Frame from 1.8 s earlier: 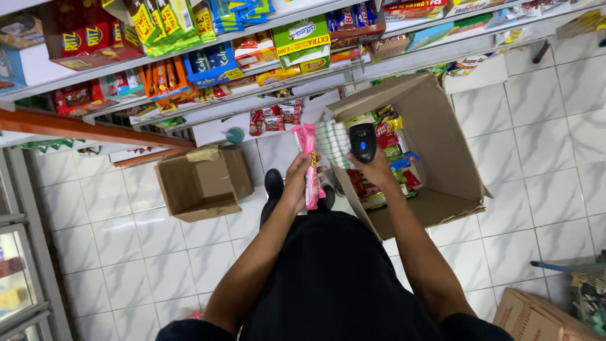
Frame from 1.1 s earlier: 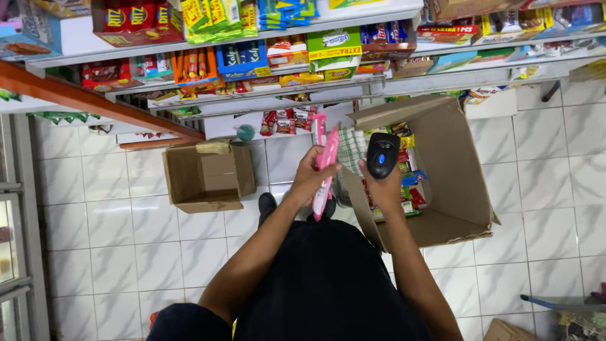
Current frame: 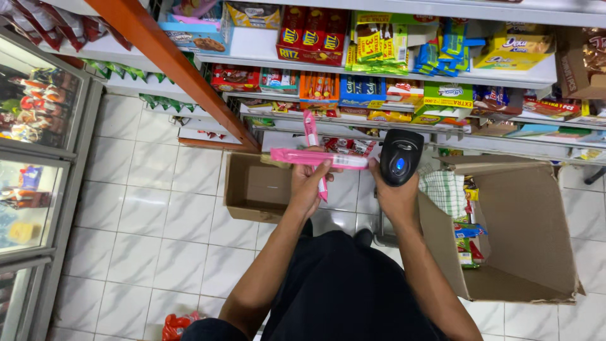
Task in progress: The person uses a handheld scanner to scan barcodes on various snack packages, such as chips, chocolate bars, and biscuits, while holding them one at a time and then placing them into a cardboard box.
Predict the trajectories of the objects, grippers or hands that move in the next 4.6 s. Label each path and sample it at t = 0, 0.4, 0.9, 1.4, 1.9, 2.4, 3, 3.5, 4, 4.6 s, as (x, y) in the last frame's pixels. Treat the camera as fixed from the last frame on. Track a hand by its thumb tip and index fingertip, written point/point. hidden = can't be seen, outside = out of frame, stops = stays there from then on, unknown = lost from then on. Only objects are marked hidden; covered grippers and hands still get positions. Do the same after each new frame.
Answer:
black barcode scanner: (401, 157) (333, 185) (341, 171) (333, 165) (372, 161) (336, 179) (325, 186) (350, 140) (372, 141) (534, 192)
pink wafer stick pack: (313, 147) (286, 137) (280, 138) (275, 134) (314, 143) (297, 152) (286, 159) (296, 176) (318, 152) (460, 108)
pink wafer stick pack: (319, 159) (298, 148) (298, 152) (292, 146) (252, 164) (276, 159) (267, 154) (275, 161) (287, 163) (395, 147)
left hand: (327, 161)/(323, 150) (301, 152)/(297, 140) (301, 157)/(298, 147) (289, 151)/(288, 142) (257, 149)/(262, 145) (294, 153)/(294, 135) (285, 160)/(285, 146) (291, 174)/(294, 160) (292, 171)/(298, 147) (395, 155)/(430, 126)
right hand: (371, 163)/(377, 166) (313, 204)/(324, 207) (312, 184)/(320, 175) (302, 180)/(311, 166) (346, 178)/(355, 163) (315, 199)/(319, 186) (315, 213)/(329, 202) (321, 150)/(331, 140) (350, 151)/(356, 139) (475, 182)/(498, 174)

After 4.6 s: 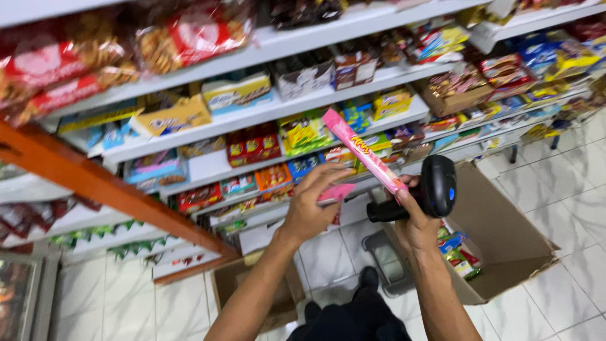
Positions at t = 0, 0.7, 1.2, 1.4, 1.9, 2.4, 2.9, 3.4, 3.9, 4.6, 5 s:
black barcode scanner: (436, 187) (506, 68) (480, 38) (473, 20) (453, 17) (496, 30) (541, 76) (565, 30) outside (455, 5) (453, 7)
pink wafer stick pack: (365, 153) (439, 23) (425, 2) outside outside outside outside hidden hidden hidden hidden
pink wafer stick pack: (334, 194) (440, 74) (432, 48) (401, 44) (381, 31) (452, 52) (482, 31) outside outside outside outside
left hand: (338, 200)/(348, 172) (444, 87)/(455, 45) (438, 61)/(441, 22) (416, 54)/(411, 33) (400, 39)/(393, 18) (437, 62)/(440, 42) (482, 44)/(514, 11) (426, 36)/outside (427, 33)/outside (420, 41)/outside (423, 42)/(431, 0)
right hand: (400, 196)/(411, 185) (458, 72)/(474, 55) (441, 41)/(455, 27) (440, 19)/(467, 8) (429, 17)/outside (472, 43)/(462, 26) (493, 79)/(508, 65) (522, 29)/(532, 23) outside (439, 10)/outside (432, 23)/outside

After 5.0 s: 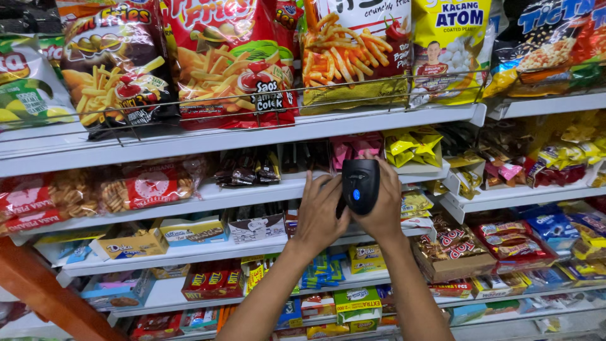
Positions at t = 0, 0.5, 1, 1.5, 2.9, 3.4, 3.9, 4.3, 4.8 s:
black barcode scanner: (360, 186) (421, 251) outside outside outside outside outside outside outside
left hand: (347, 208)/(344, 179) (388, 252)/(391, 225) outside outside outside outside outside outside outside
right hand: (349, 195)/(361, 159) (390, 244)/(405, 233) outside outside outside outside outside outside outside

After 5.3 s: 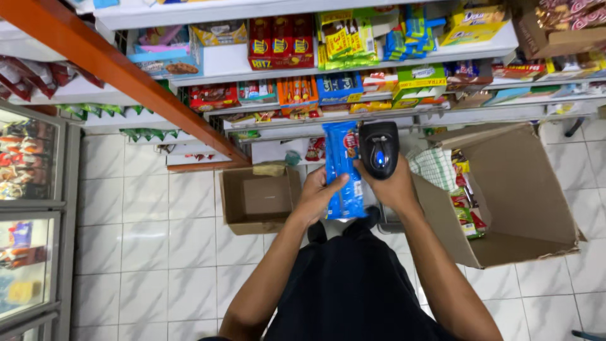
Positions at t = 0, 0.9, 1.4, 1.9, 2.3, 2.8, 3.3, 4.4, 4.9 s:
black barcode scanner: (379, 150) (346, 187) (357, 166) (353, 159) (364, 150) (339, 172) (357, 165) (448, 148) (474, 149)
blue and yellow Slai O'lai biscuit packs: (344, 170) (298, 158) (312, 166) (308, 159) (293, 153) (287, 146) (288, 144) (404, 106) (448, 112)
left hand: (347, 178)/(350, 171) (304, 160)/(299, 150) (310, 162)/(315, 153) (299, 157)/(306, 142) (292, 151)/(274, 138) (297, 148)/(295, 139) (296, 147)/(294, 141) (406, 111)/(410, 94) (439, 119)/(434, 106)
right hand: (354, 164)/(365, 155) (324, 203)/(330, 203) (340, 189)/(344, 173) (336, 179)/(338, 161) (334, 167)/(345, 152) (318, 188)/(325, 186) (334, 181)/(344, 177) (409, 156)/(421, 140) (439, 155)/(448, 145)

